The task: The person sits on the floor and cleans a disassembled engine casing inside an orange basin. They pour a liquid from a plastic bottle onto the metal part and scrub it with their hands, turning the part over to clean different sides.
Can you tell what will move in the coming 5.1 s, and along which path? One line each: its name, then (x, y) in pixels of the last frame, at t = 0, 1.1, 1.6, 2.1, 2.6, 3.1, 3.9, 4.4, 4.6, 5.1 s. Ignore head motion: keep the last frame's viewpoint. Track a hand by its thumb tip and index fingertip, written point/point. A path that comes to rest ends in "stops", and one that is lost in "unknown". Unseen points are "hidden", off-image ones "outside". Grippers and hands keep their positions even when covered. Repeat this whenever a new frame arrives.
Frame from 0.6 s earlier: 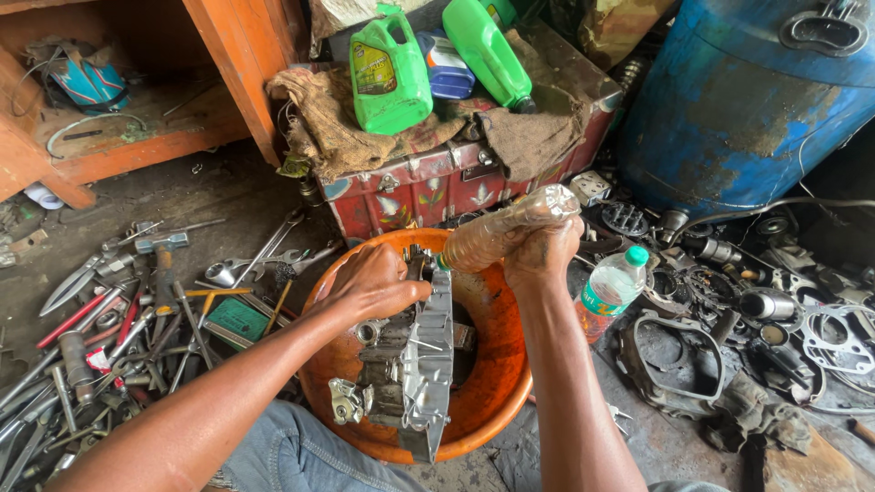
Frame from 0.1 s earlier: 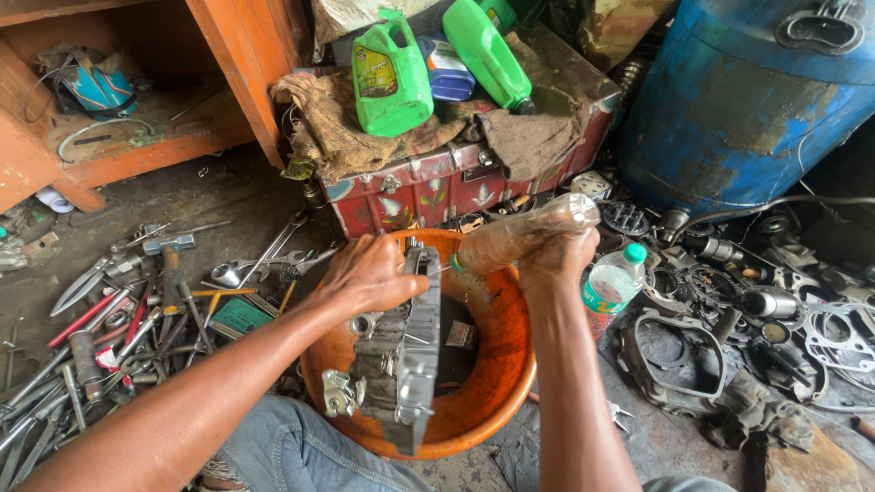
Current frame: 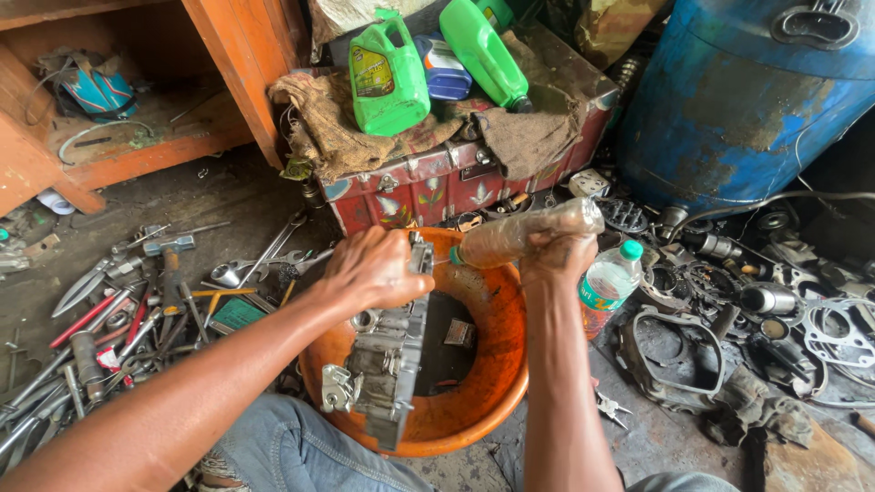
silver metal engine casing: (388, 344) (426, 286) (413, 307) (418, 323) (430, 343) (434, 321) (447, 303) (446, 305) (447, 304) (441, 307)
clear unlabeled plastic bottle with green cap: (526, 234) (592, 215) (522, 211) (563, 229) (548, 245) (561, 243) (508, 178) (485, 167) (478, 189) (479, 197)
left hand: (413, 280)/(386, 272) (409, 229)/(398, 232) (381, 214)/(397, 225) (403, 248)/(412, 255) (441, 274)/(436, 266) (463, 260)/(457, 260) (462, 241)/(439, 253) (450, 243)/(439, 243) (446, 238)/(437, 241) (447, 244)/(429, 242)
right hand: (572, 209)/(563, 216) (646, 191)/(637, 191) (581, 164)/(573, 169) (602, 220)/(596, 208) (580, 245)/(583, 226) (608, 227)/(606, 212) (553, 130)/(544, 128) (503, 113)/(505, 110) (513, 119)/(503, 118) (494, 141)/(500, 141)

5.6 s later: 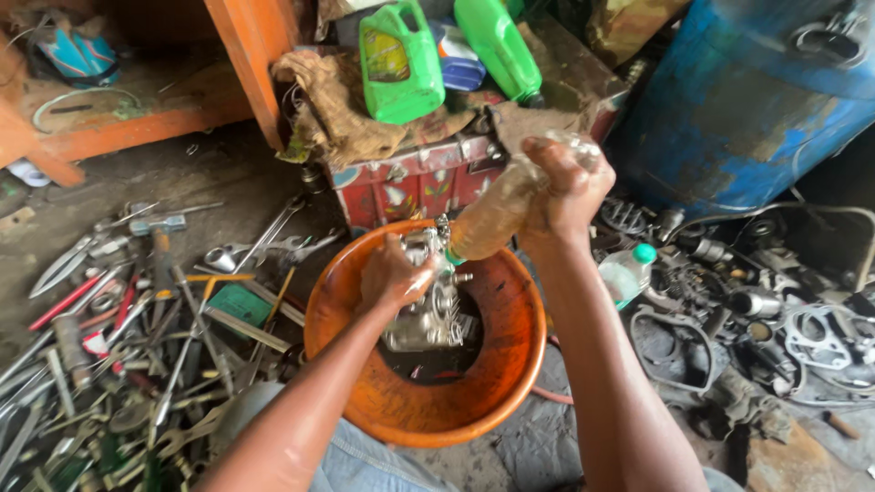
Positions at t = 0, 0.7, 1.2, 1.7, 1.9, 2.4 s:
silver metal engine casing: (429, 303) (465, 283) (449, 279) (445, 294) (439, 287) (431, 299)
clear unlabeled plastic bottle with green cap: (517, 198) (559, 199) (553, 215) (518, 228) (527, 209) (539, 206)
left hand: (432, 247)/(393, 241) (470, 229)/(446, 258) (435, 226)/(426, 254) (410, 224)/(418, 241) (408, 219)/(416, 234) (385, 257)/(388, 237)
right hand: (540, 147)/(541, 139) (582, 152)/(583, 155) (583, 176)/(574, 175) (553, 169)/(550, 176) (567, 158)/(563, 165) (590, 152)/(579, 162)

